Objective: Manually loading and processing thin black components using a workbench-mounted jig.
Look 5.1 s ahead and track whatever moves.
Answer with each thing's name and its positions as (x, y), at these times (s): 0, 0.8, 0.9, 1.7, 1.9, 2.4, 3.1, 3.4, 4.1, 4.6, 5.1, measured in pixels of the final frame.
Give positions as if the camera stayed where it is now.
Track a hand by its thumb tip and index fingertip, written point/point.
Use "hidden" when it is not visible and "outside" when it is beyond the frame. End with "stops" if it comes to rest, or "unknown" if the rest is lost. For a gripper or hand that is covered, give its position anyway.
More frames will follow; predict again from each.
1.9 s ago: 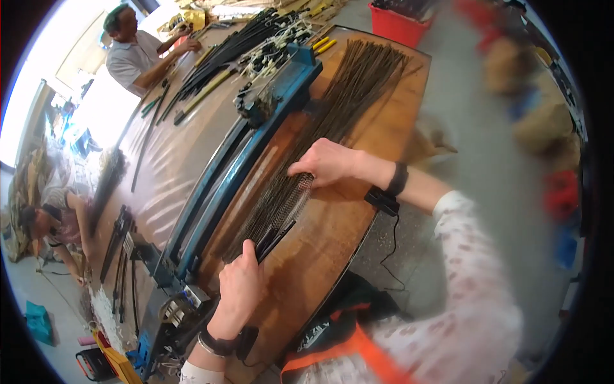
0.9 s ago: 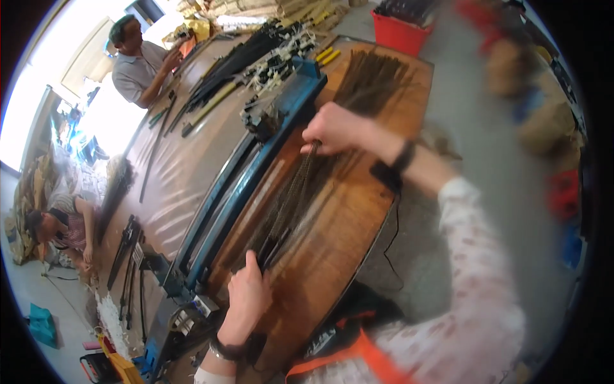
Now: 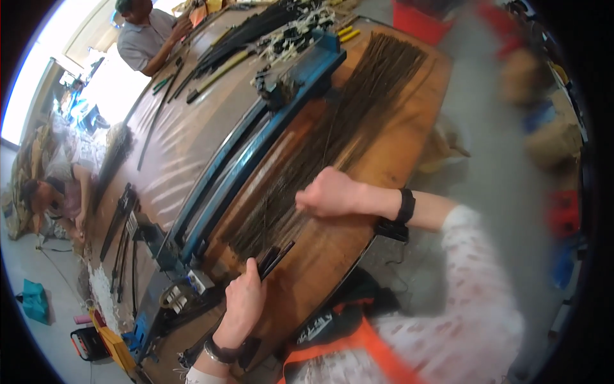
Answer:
bunch of black rods: (238, 302) (254, 331) (256, 329) stops
bunch of long coil springs: (310, 204) (355, 212) (348, 213) (331, 219) stops
black rod with knobbed end: hidden hidden hidden (226, 311) (214, 321) (222, 315) (170, 258) (173, 266) (142, 301) (130, 355) (138, 348)
long coil spring: hidden hidden hidden hidden (289, 255) (303, 251) (274, 159) (270, 186) (201, 229) (97, 222) (106, 231)
left hand: (266, 278)/(253, 265) (297, 295)/(278, 292) (300, 293)/(281, 286) (225, 304)/(218, 304) (236, 306)/(229, 304) (260, 305)/(252, 302) (183, 257)/(185, 226) (180, 257)/(180, 235) (138, 309)/(130, 293) (123, 345)/(112, 335) (128, 331)/(118, 323)
right hand: (302, 217)/(302, 210) (321, 283)/(294, 252) (325, 274)/(305, 243) (271, 264)/(268, 259) (267, 276)/(263, 270) (275, 287)/(259, 281) (257, 175)/(245, 154) (246, 193)/(231, 170) (217, 236)/(196, 217) (151, 254)/(153, 249) (157, 258)/(161, 249)

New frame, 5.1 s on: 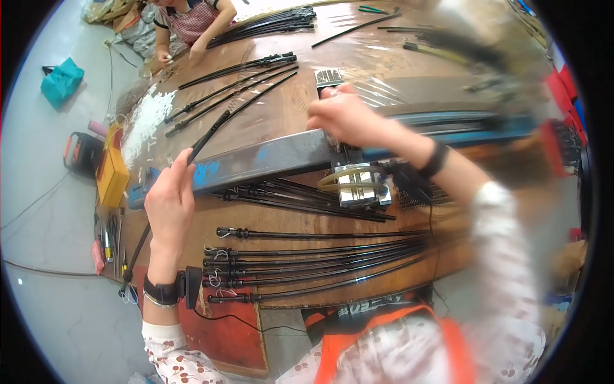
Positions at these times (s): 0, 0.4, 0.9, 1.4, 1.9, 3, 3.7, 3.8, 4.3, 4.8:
black rod with knobbed end: (165, 197) (165, 196) (214, 165) (249, 150) (254, 146) (231, 112) stops
long coil spring: (278, 53) (280, 45) (394, 118) (411, 117) hidden hidden hidden hidden hidden hidden
black rod with knobbed end: (324, 236) (324, 236) (324, 236) (324, 236) (324, 236) (311, 241) (300, 246) (287, 244) (361, 156) (318, 161)
long coil spring: hidden hidden hidden hidden hidden (448, 228) (447, 234) (443, 233) (484, 179) (472, 179)
left hand: (187, 168)/(186, 149) (193, 166)/(192, 146) (247, 154)/(250, 142) (319, 133)/(309, 135) (312, 132)/(301, 136) (317, 224)/(321, 217) (362, 242)/(372, 229) (367, 237)/(384, 224) (408, 160)/(436, 146) (373, 160)/(405, 145)
right hand: (311, 127)/(320, 123) (315, 121)/(316, 117) (454, 110)/(453, 113) (469, 116)/(469, 114) (434, 177)/(434, 166) (414, 233)/(413, 226) (406, 241)/(394, 219) (405, 240)/(402, 219) (457, 175)/(465, 145) (441, 170)/(443, 153)

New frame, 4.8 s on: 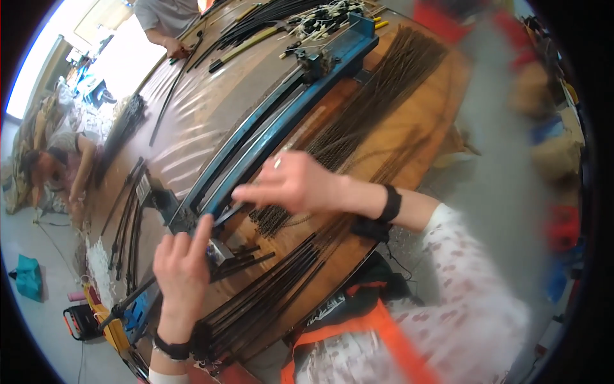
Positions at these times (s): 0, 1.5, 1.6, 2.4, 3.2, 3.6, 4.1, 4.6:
black rod with knobbed end: (175, 261) (152, 278) (159, 266) (161, 258) (166, 256) (137, 242) (135, 236) (135, 236)
long coil spring: (307, 168) (230, 155) (237, 147) (242, 143) hidden hidden hidden hidden
black rod with knobbed end: hidden (264, 284) (264, 284) (264, 284) (264, 284) (264, 284) (240, 270) (246, 288)
long coil spring: hidden hidden hidden hidden hidden hidden (325, 224) (328, 206)
left hand: (190, 245)/(200, 216) (148, 276)/(146, 266) (152, 266)/(151, 257) (173, 231)/(172, 234) (169, 232)/(167, 239) (165, 258)/(161, 250) (238, 284)/(244, 266) (250, 290)/(249, 274)
right hand: (264, 191)/(243, 185) (261, 109)/(260, 111) (269, 101)/(267, 103) (290, 100)/(281, 97) (246, 210)/(236, 204) (292, 223)/(287, 223) (291, 231)/(280, 227) (285, 250)/(275, 240)

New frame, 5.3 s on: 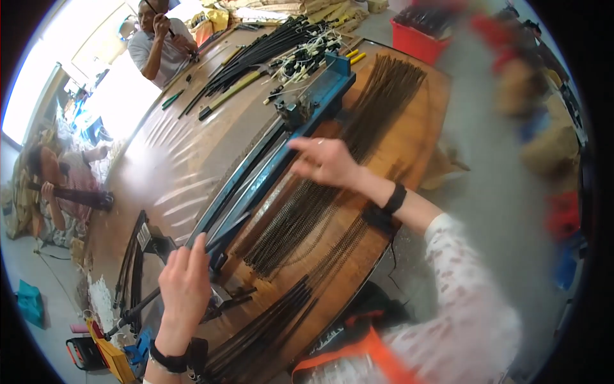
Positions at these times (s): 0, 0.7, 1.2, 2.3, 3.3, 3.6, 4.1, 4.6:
black rod with knobbed end: (178, 274) (168, 301) (107, 337) (158, 289) (160, 298) (162, 300) (149, 274) (140, 260)
long coil spring: (302, 165) (258, 216) (105, 173) (243, 174) hidden hidden hidden hidden
black rod with knobbed end: hidden hidden hidden hidden hidden hidden (242, 328) (226, 329)
left hand: (204, 258)/(203, 235) (171, 301)/(170, 282) (104, 337)/(94, 327) (170, 271)/(169, 268) (174, 268)/(172, 274) (174, 271)/(171, 276) (174, 297)/(172, 289) (255, 312)/(251, 309)
right hand: (295, 170)/(289, 144) (249, 233)/(230, 220) (185, 244)/(184, 239) (276, 129)/(275, 129) (256, 237)/(243, 229) (243, 253)/(232, 249) (291, 260)/(282, 260) (286, 288)/(288, 278)

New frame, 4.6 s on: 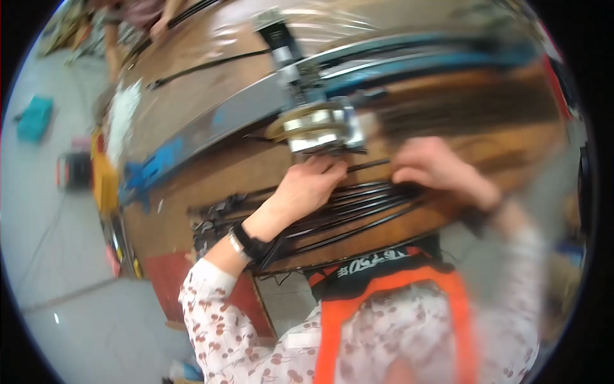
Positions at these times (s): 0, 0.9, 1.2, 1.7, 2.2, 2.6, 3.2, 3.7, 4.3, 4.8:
black rod with knobbed end: (293, 186) (361, 64) (401, 58) (360, 50) (216, 85) (232, 133) (96, 140) (74, 205) (123, 180) (187, 114)
long coil spring: (451, 158) (490, 97) (505, 113) (491, 99) (414, 47) (439, 109) outside (156, 18) (196, 14) (395, 41)
left hand: (340, 183)/(338, 177) (378, 71)/(404, 55) (399, 69)/(428, 52) (363, 50)/(386, 32) (238, 87)/(264, 52) (247, 129)/(275, 90) (108, 124)/(106, 109) (81, 198)/(73, 185) (134, 160)/(127, 147) (265, 78)/(261, 76)
right hand: (398, 176)/(402, 168) (469, 107)/(484, 74) (474, 94)/(492, 64) (456, 88)/(470, 56) (431, 83)/(428, 50) (392, 100)/(392, 85) (414, 57)/(405, 45) (292, 51)/(285, 47) (271, 77)/(279, 72) (461, 38)/(461, 37)

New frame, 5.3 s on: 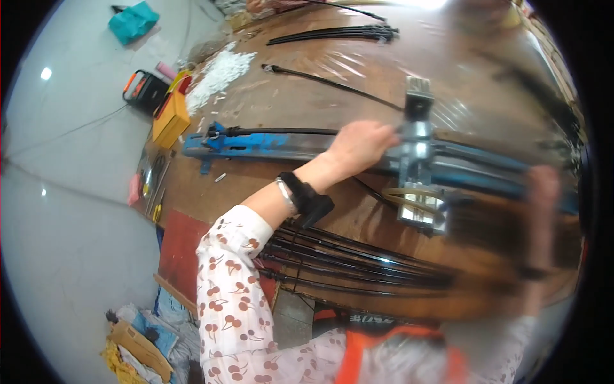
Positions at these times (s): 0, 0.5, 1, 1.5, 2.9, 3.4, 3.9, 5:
black rod with knobbed end: (317, 132) (325, 134) (334, 129) (331, 94) stops
black rod with knobbed end: hidden hidden hidden (360, 245) (475, 168) (439, 153) (358, 135) (224, 148)
long coil spring: hidden hidden hidden hidden (534, 228) (525, 214) (489, 159) (373, 52)
left hand: (391, 139)/(382, 139) (386, 137)/(374, 137) (377, 129)/(370, 130) (371, 215)/(378, 207) (473, 179)/(501, 177) (432, 159)/(475, 156) (363, 136)/(398, 121) (247, 136)/(253, 116)
right hand: (534, 175)/(534, 169) (473, 216)/(480, 196) (455, 212)/(462, 200) (449, 245)/(449, 240) (526, 217)/(540, 202) (509, 213)/(526, 197) (499, 191)/(507, 175) (402, 137)/(403, 131)

